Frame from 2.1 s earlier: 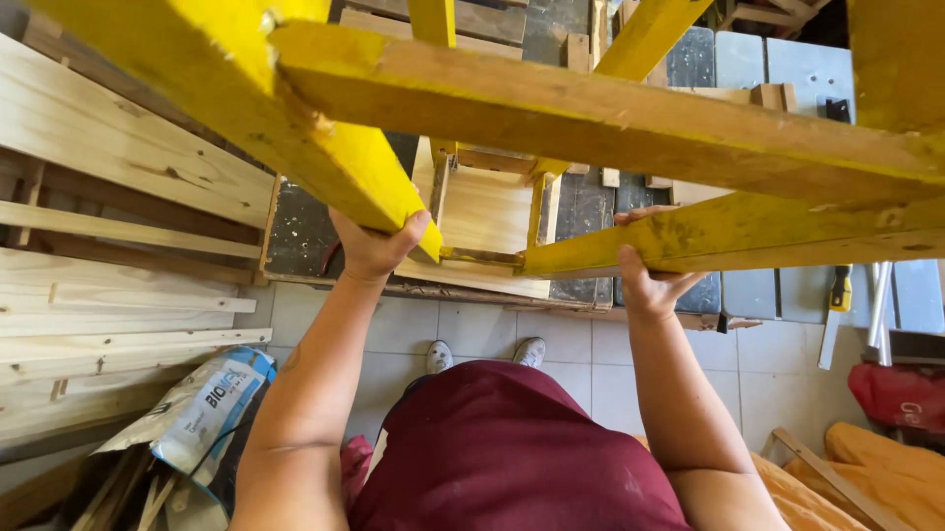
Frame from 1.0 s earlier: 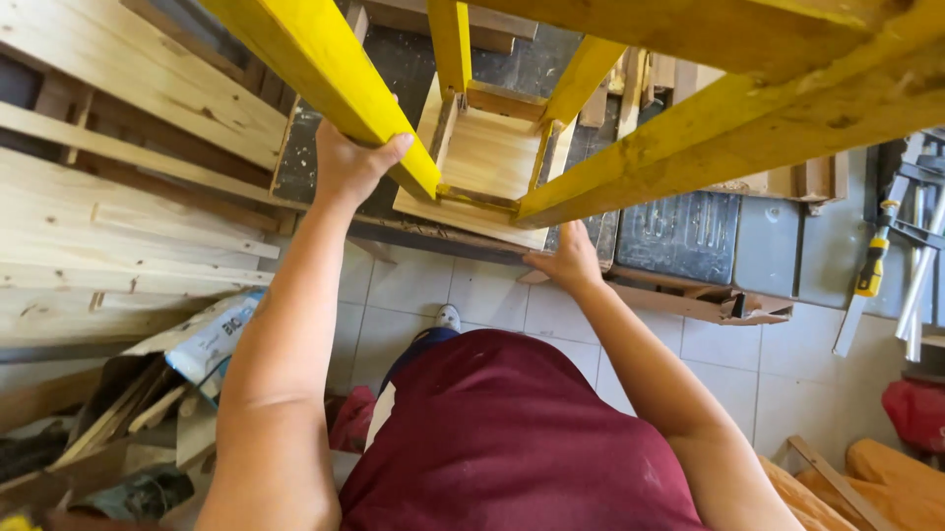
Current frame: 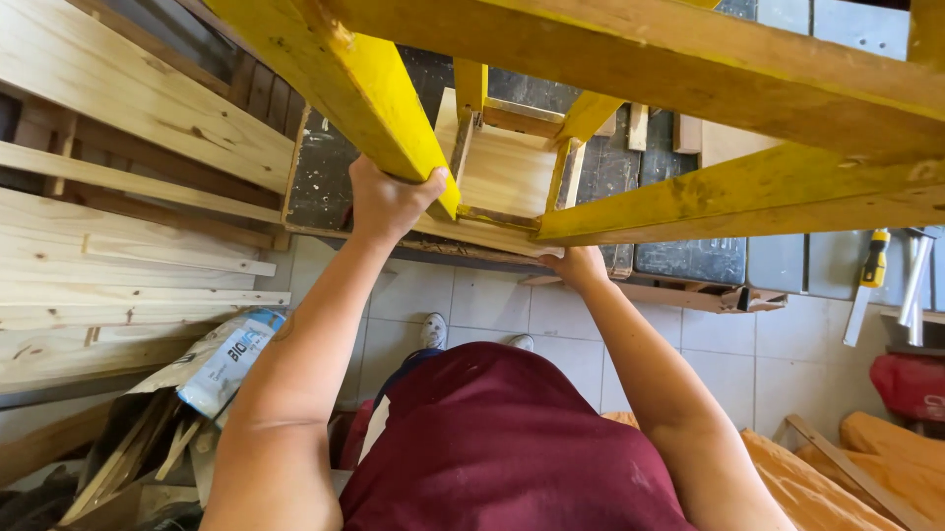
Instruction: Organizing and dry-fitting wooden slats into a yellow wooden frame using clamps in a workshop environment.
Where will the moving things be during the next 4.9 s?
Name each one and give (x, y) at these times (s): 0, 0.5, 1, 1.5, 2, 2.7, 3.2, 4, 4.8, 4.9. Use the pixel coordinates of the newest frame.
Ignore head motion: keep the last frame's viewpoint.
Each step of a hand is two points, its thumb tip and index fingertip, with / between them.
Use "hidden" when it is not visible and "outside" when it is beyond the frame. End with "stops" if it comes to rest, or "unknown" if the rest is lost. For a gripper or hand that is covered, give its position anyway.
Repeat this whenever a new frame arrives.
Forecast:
yellow wooden stool frame: (561, 96) (551, 72) (590, 64) (531, 2) (497, 15) (538, 63) (559, 68) (555, 80) stops
left hand: (443, 172)/(414, 144) (439, 176)/(411, 155) (440, 182)/(419, 140) (449, 191)/(416, 139) (449, 191)/(424, 135) (448, 192)/(408, 150) (461, 231)/(434, 192) (461, 224)/(449, 191) stops
right hand: (540, 258)/(556, 234) (543, 247)/(556, 241) (537, 255)/(558, 222) (541, 263)/(563, 217) (544, 267)/(564, 219) (539, 256)/(556, 221) (545, 245)/(561, 234) stops

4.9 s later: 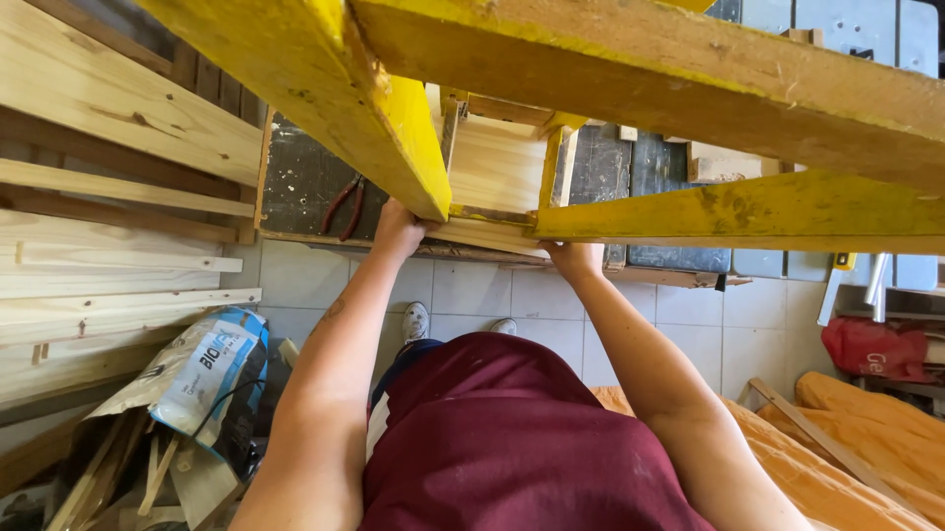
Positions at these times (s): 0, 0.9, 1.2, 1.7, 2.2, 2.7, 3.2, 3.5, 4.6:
yellow wooden stool frame: (554, 89) (549, 90) (593, 76) (593, 76) (593, 76) (593, 76) (553, 89) stops
left hand: (444, 228)/(431, 196) (440, 228)/(428, 200) (448, 306)/(438, 309) unknown

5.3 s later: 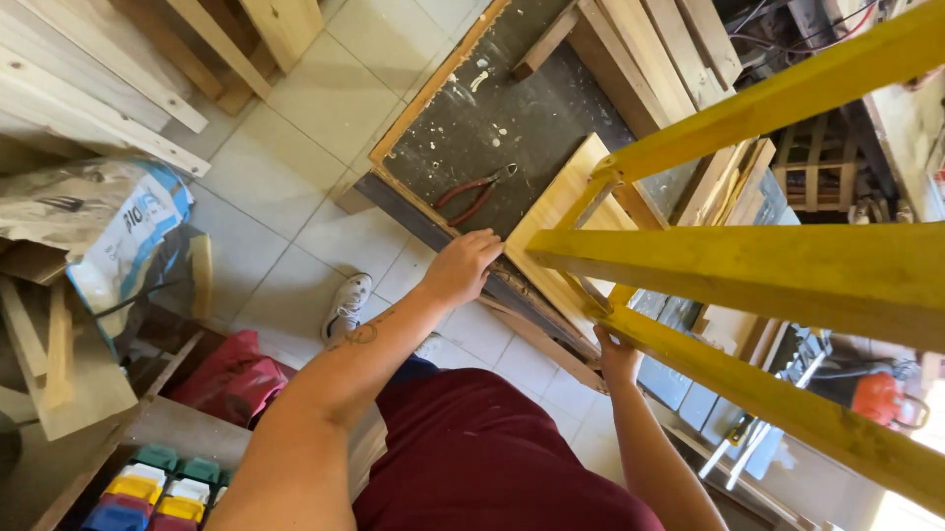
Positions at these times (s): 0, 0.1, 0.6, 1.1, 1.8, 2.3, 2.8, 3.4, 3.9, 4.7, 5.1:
left hand: (485, 272)/(501, 250) (484, 272)/(502, 250) (484, 289)/(507, 247) (508, 288)/(527, 236) (508, 284)/(532, 237) (544, 304)/(557, 249) (501, 266)/(521, 228) (586, 200)/(607, 166) (576, 188)/(594, 168) (494, 290)/(486, 284) (601, 321)/(599, 301)
right hand: (590, 326)/(606, 325) (590, 326)/(606, 324) (580, 328)/(609, 326) (557, 329)/(592, 316) (546, 342)/(584, 311) (560, 351)/(591, 317) (572, 338)/(589, 324) (618, 282)/(648, 251) (606, 273)/(632, 241) (576, 341)/(594, 325) (568, 359)/(601, 327)

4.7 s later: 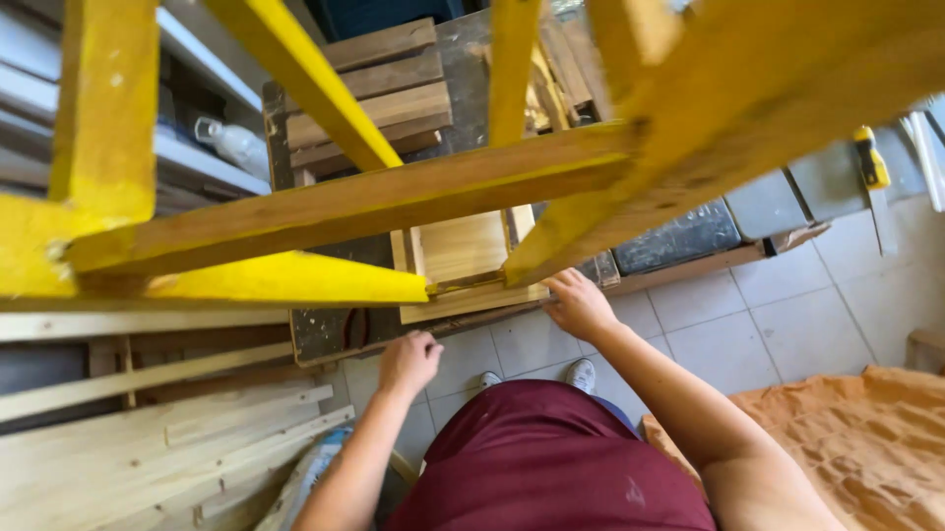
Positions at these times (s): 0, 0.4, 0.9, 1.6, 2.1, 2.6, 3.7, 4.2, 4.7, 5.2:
left hand: (443, 350)/(437, 351) (500, 299)/(486, 287) (506, 298)/(485, 286) (496, 301)/(480, 291) (484, 308)/(473, 298) (475, 312)/(469, 303) (480, 303)/(476, 282) (449, 328)/(440, 283) (455, 323)/(442, 285) (475, 330)/(451, 285)
right hand: (548, 310)/(545, 286) (551, 331)/(540, 286) (556, 334)/(543, 287) (557, 340)/(543, 291) (556, 339)/(542, 289) (556, 339)/(542, 288) (558, 342)/(537, 287) (487, 341)/(465, 301) (477, 334)/(458, 294) (472, 334)/(458, 289)

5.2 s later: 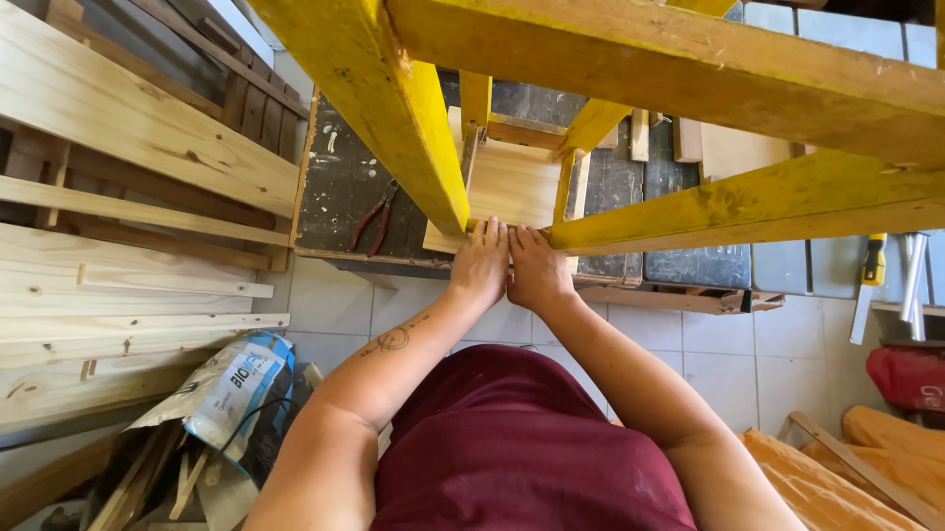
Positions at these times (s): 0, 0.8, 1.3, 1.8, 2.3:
left hand: (507, 277)/(503, 225) (495, 291)/(500, 273) (386, 415)/(391, 420) (301, 380)/(307, 388) (162, 324)/(169, 329)
right hand: (508, 280)/(510, 231) (508, 277)/(512, 229) (475, 286)/(488, 285) (365, 269)/(362, 247) (317, 251)/(335, 200)

